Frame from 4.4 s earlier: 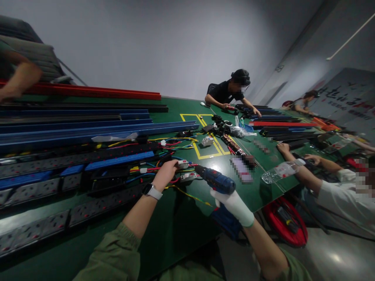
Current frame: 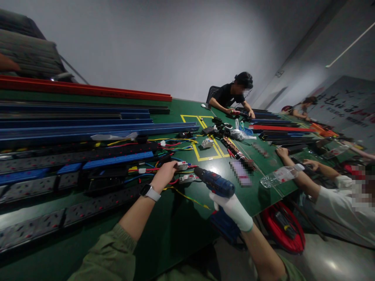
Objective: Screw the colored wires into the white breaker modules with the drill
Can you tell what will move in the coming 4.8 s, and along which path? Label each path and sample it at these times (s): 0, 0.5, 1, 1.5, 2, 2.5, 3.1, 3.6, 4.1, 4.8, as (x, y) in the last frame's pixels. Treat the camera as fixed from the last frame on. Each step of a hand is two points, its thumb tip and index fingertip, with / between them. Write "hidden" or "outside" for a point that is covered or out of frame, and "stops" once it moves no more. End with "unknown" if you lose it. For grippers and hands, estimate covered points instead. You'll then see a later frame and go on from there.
blue cordless drill: (219, 188) (219, 188) (219, 189) (219, 189) (236, 163) (238, 160) stops
white breaker module: (206, 145) (206, 145) (206, 145) (206, 145) (206, 145) (206, 145) (206, 145) hidden hidden (180, 153)
left hand: (176, 168)/(180, 167) (176, 168)/(180, 168) (177, 168)/(180, 168) (177, 167)/(180, 167) (179, 168)/(181, 167) (182, 167)/(182, 163) (177, 159)/(178, 155) (168, 159)/(168, 157) (168, 153)/(169, 154) (168, 155)/(170, 156)

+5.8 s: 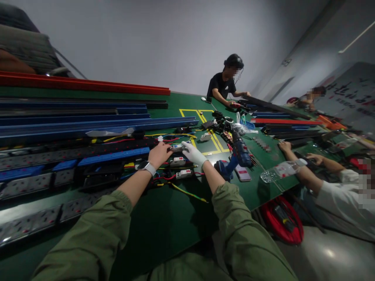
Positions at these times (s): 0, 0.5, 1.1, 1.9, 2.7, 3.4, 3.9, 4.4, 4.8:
blue cordless drill: (237, 155) (237, 155) (227, 161) (202, 166) stops
right hand: (185, 152)/(182, 143) (235, 172)/(247, 165) (221, 162)/(220, 160) (197, 170)/(196, 165) (195, 171)/(196, 168) (197, 171)/(195, 166) (195, 172)/(192, 161) (196, 172)/(193, 163) (198, 172)/(194, 165)

